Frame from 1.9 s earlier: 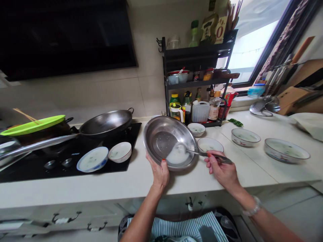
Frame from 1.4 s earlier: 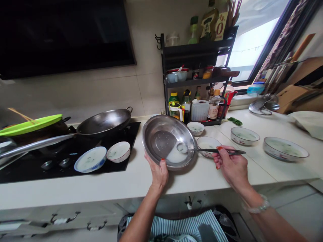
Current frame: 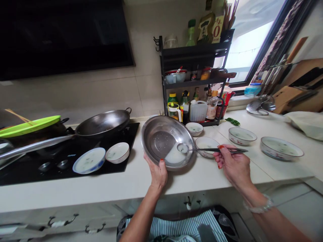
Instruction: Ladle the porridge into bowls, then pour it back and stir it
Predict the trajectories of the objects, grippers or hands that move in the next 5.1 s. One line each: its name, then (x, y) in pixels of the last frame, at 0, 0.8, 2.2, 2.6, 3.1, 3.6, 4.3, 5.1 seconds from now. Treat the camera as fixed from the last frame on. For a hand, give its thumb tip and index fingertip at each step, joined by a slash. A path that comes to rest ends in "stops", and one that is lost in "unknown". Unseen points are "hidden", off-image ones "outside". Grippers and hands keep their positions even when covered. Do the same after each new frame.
long-handled metal ladle: (209, 149) (210, 149) (235, 155) (239, 151) (202, 152) (207, 151) (210, 148) (211, 148)
right hand: (219, 145)/(220, 147) (219, 144)/(220, 146) (244, 163)/(241, 158) (247, 148)/(248, 149) (208, 156)/(205, 152) (216, 147)/(218, 148) (219, 145)/(220, 146) (220, 143)/(222, 145)

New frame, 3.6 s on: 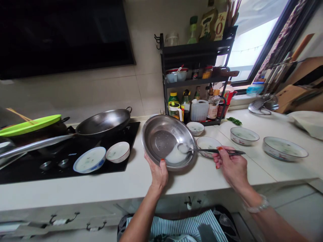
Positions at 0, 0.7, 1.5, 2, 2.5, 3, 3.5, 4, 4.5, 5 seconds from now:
long-handled metal ladle: (208, 151) (212, 149) (213, 148) (213, 147) (227, 143) (244, 149) (239, 157) (250, 153) (205, 152) (208, 151)
right hand: (218, 147)/(219, 148) (221, 145)/(222, 146) (222, 143)/(224, 145) (222, 142)/(224, 144) (235, 139)/(238, 140) (251, 149)/(252, 149) (248, 170)/(245, 162) (258, 151)/(260, 153) (210, 156)/(209, 152) (217, 148)/(218, 149)

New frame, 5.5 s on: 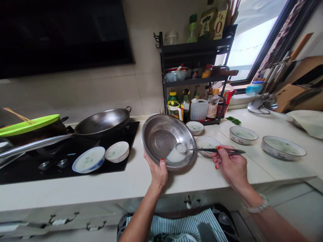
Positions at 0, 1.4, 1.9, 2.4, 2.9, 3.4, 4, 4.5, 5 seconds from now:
long-handled metal ladle: (208, 150) (210, 148) (211, 148) (211, 148) (211, 147) (211, 148) (228, 142) (238, 153) (243, 151)
right hand: (218, 146)/(218, 147) (219, 144)/(220, 146) (220, 143)/(222, 144) (220, 143)/(222, 145) (220, 143)/(221, 145) (220, 143)/(221, 145) (237, 138)/(239, 140) (245, 160)/(242, 154) (253, 150)/(251, 151)

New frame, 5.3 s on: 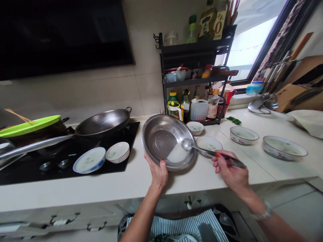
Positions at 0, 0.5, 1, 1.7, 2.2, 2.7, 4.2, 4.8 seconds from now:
right hand: (217, 155)/(216, 152) (217, 148)/(218, 149) (220, 147)/(220, 148) (221, 146)/(221, 147) (222, 146)/(221, 148) (223, 146)/(221, 148) (220, 148)/(218, 151) (220, 145)/(218, 148)

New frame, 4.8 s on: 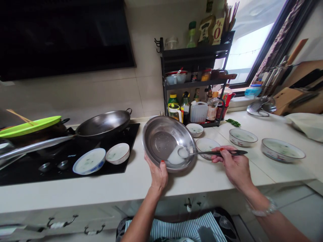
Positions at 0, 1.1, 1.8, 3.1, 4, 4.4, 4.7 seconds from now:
long-handled metal ladle: (210, 153) (210, 151) (226, 147) (232, 153) (208, 152) stops
right hand: (219, 147)/(217, 150) (219, 145)/(218, 148) (236, 143)/(236, 144) (242, 151)/(239, 151) (217, 147)/(216, 150) stops

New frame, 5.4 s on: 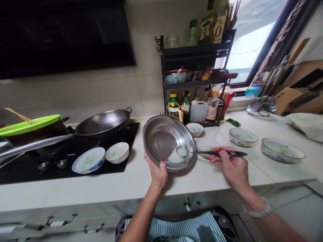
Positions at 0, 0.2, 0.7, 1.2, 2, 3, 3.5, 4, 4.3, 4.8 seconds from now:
long-handled metal ladle: (209, 153) (209, 152) (210, 152) (210, 153) (211, 153) (211, 153) (212, 151) (243, 147) (238, 154) (241, 151)
right hand: (218, 147)/(217, 150) (219, 147)/(217, 150) (219, 146)/(217, 150) (220, 148)/(217, 150) (221, 147)/(218, 150) (222, 147)/(219, 150) (222, 146)/(221, 149) (251, 143)/(248, 144) (244, 161)/(239, 157) (252, 149)/(253, 151)

